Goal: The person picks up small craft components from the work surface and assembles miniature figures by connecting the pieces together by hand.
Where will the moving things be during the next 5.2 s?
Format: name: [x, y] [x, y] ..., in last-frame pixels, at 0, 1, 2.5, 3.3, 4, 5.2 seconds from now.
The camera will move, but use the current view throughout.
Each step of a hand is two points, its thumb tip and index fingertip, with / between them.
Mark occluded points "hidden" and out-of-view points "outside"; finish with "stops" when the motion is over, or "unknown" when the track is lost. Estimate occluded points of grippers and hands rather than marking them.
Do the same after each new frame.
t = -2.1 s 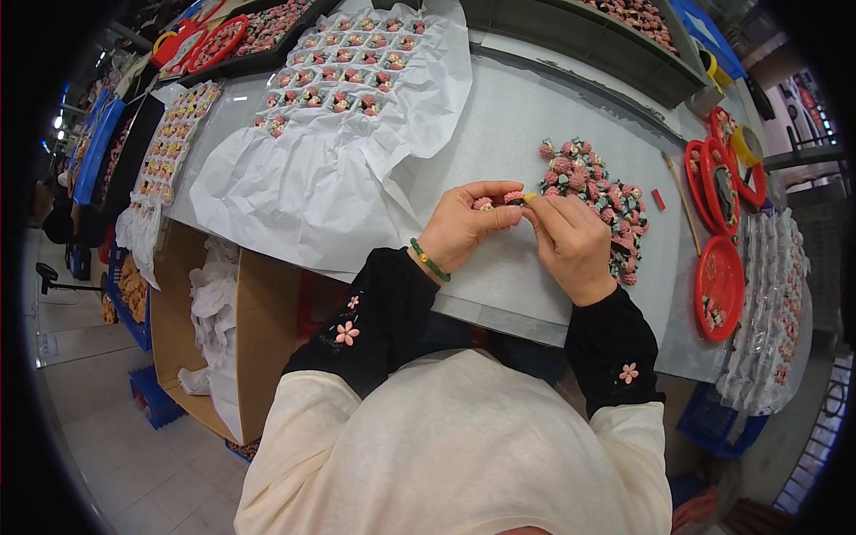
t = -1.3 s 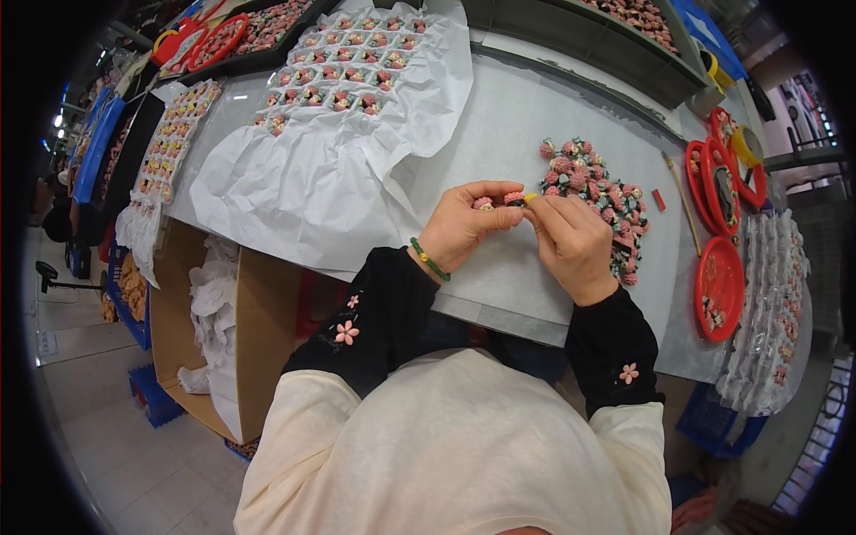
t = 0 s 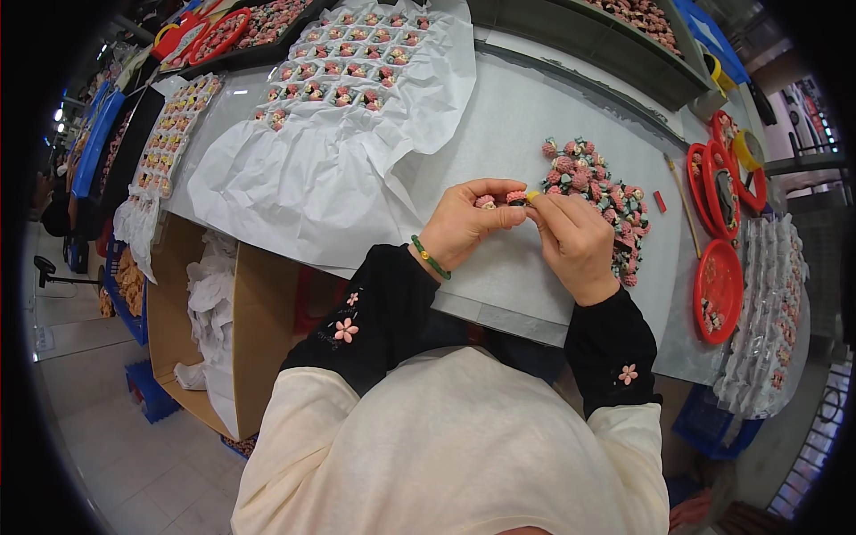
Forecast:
pink and teal miniature figurine: [518, 198] [519, 197] [520, 201] [523, 202] [496, 200] [520, 201]
black craft knife: hidden hidden hidden [675, 238] [674, 270] [674, 270]
left hand: [518, 213]/[522, 189] [516, 210]/[524, 187] [519, 215]/[526, 188] [516, 217]/[527, 190] [495, 214]/[503, 190] [513, 217]/[521, 191]
right hand: [535, 211]/[540, 197] [535, 210]/[541, 197] [545, 204]/[553, 189] [674, 236]/[681, 222] unknown

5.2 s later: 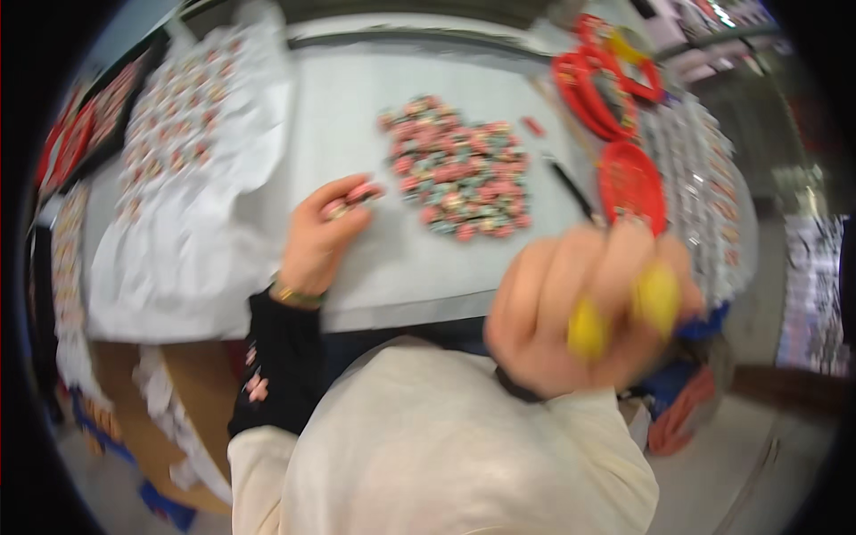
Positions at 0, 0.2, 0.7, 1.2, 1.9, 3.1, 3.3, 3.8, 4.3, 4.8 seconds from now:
pink and teal miniature figurine: [361, 194] [370, 192] [370, 218] [336, 226] hidden [151, 206] stops
pink and teal miniature figurine: [334, 209] [341, 209] [346, 195] [336, 238] hidden [148, 211] stops
pink and teal miniature figurine: hidden hidden hidden hidden hidden [362, 194] [361, 182] [360, 185] [345, 185] [331, 213]
pink and teal miniature figurine: hidden hidden hidden hidden hidden [349, 129] [349, 129] [349, 129] [349, 129] [338, 146]
left hand: [360, 214]/[363, 181] [358, 201]/[370, 176] [350, 192]/[362, 171] [345, 237]/[327, 184] [173, 189]/[145, 182] [353, 196]/[357, 173] [339, 184]/[358, 163] [342, 178]/[358, 166] [327, 176]/[345, 158] [321, 180]/[344, 166]
right hand: [644, 284]/[647, 285] [400, 210]/[392, 182] [387, 200]/[386, 186] [368, 206]/[364, 206] [340, 246]/[340, 235] [378, 182]/[368, 170] [375, 198]/[386, 158] [364, 201]/[376, 164] [374, 186]/[377, 163] [350, 147]/[342, 125]

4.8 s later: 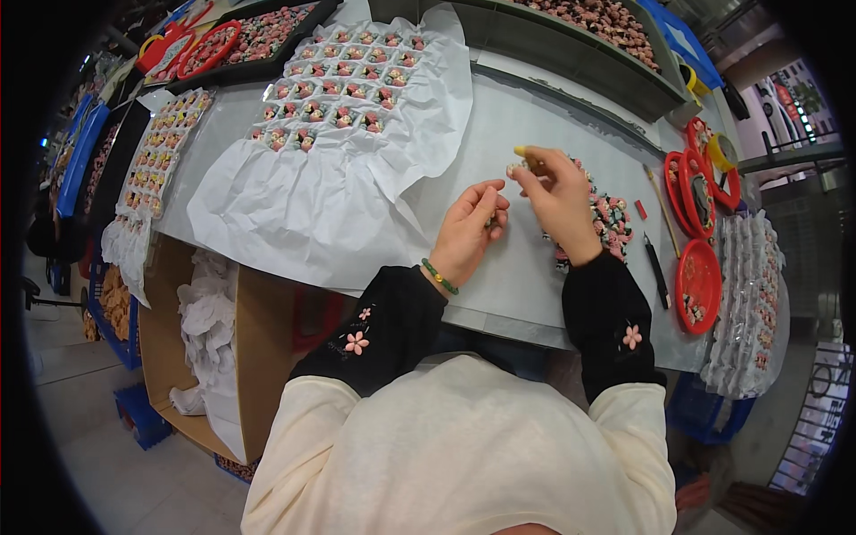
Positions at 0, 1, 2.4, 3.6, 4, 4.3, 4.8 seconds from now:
pink and teal miniature figurine: [491, 221] hidden [336, 143] stops
pink and teal miniature figurine: [515, 170] [520, 221] [342, 141] stops
wooden-handled brush: [662, 210] [662, 210] [662, 210] [662, 210] [662, 210] [662, 210] [657, 175]
left hand: [493, 191]/[510, 187] [512, 218]/[515, 192] [449, 181]/[458, 156] [507, 223]/[518, 212] [500, 218]/[514, 209] [499, 221]/[512, 215] [523, 245]/[525, 213]
right hand: [522, 174]/[521, 154] [529, 223]/[545, 190] [538, 203]/[531, 185] [537, 225]/[548, 206] [543, 212]/[546, 194] [603, 211]/[609, 198] [666, 196]/[662, 181]

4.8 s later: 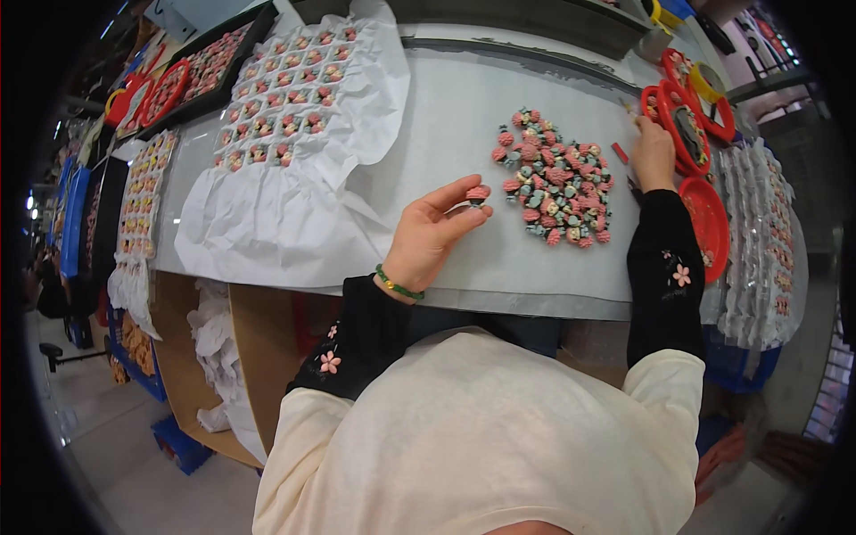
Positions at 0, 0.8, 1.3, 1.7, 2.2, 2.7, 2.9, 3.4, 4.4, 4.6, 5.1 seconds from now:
pink and teal miniature figurine: [477, 197] [475, 190] [455, 197] [463, 212] [461, 220] [466, 211] [465, 214] hidden hidden hidden [305, 156]
pink and teal miniature figurine: hidden hidden hidden hidden hidden [496, 206] [495, 209] [480, 220] hidden hidden [310, 154]
wooden-handled brush: [631, 114] [596, 216] [644, 145] [617, 116] [643, 153] stops
left hand: [478, 215]/[479, 180] [476, 208]/[479, 176] [464, 213]/[462, 180] [455, 199]/[467, 187] [471, 194]/[481, 190] [488, 208]/[492, 194] [483, 215]/[489, 197] [472, 209]/[483, 187] [339, 155]/[314, 137] [338, 155]/[311, 133] [432, 187]/[438, 168]
right hand: [645, 135]/[639, 120] [536, 207]/[521, 208] [644, 127]/[636, 106] [639, 141]/[625, 121] [583, 143]/[585, 123] [501, 223]/[518, 177] [499, 226]/[520, 182] [490, 218]/[492, 206] [476, 219]/[472, 220] [466, 217]/[465, 208] [490, 128]/[496, 111]

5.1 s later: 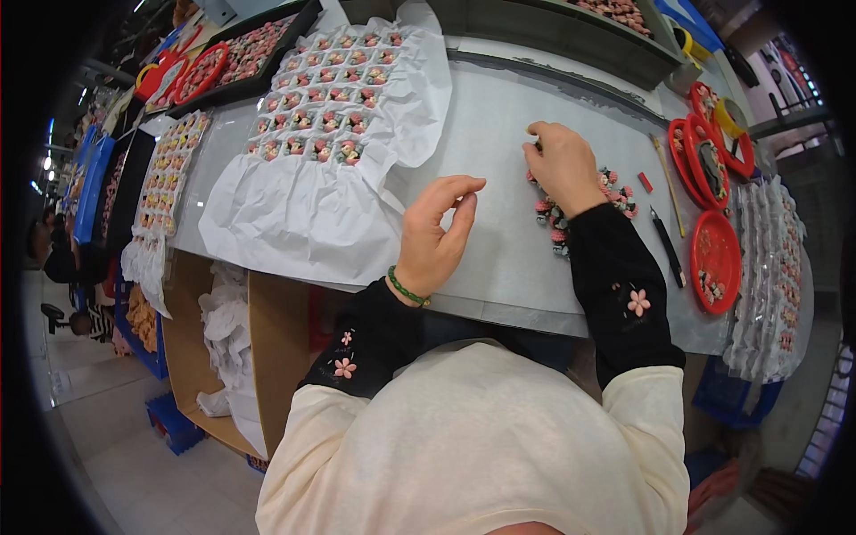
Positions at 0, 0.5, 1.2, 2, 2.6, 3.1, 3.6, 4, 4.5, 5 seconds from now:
pink and teal miniature figurine: hidden [505, 203] [479, 222] [471, 221] [487, 215] hidden hidden hidden [241, 176] [241, 176]
pink and teal miniature figurine: hidden [532, 172] [529, 169] [490, 207] [492, 205] hidden hidden hidden [242, 172] [242, 172]
left hand: [471, 197]/[479, 180] [490, 201]/[501, 190] [476, 199]/[488, 189] [474, 208]/[491, 189] [497, 224]/[498, 190] [263, 159]/[246, 143] [260, 168]/[242, 158] [275, 160]/[247, 154] [449, 202]/[456, 174] [492, 199]/[498, 179]
right hand: [528, 146]/[534, 130] [512, 218]/[523, 191] [534, 173]/[531, 149] [501, 219]/[510, 197] [506, 217]/[510, 206] [515, 219]/[502, 216] [507, 220]/[496, 220] [496, 234]/[490, 228] [555, 143]/[552, 126] [555, 136]/[550, 119]

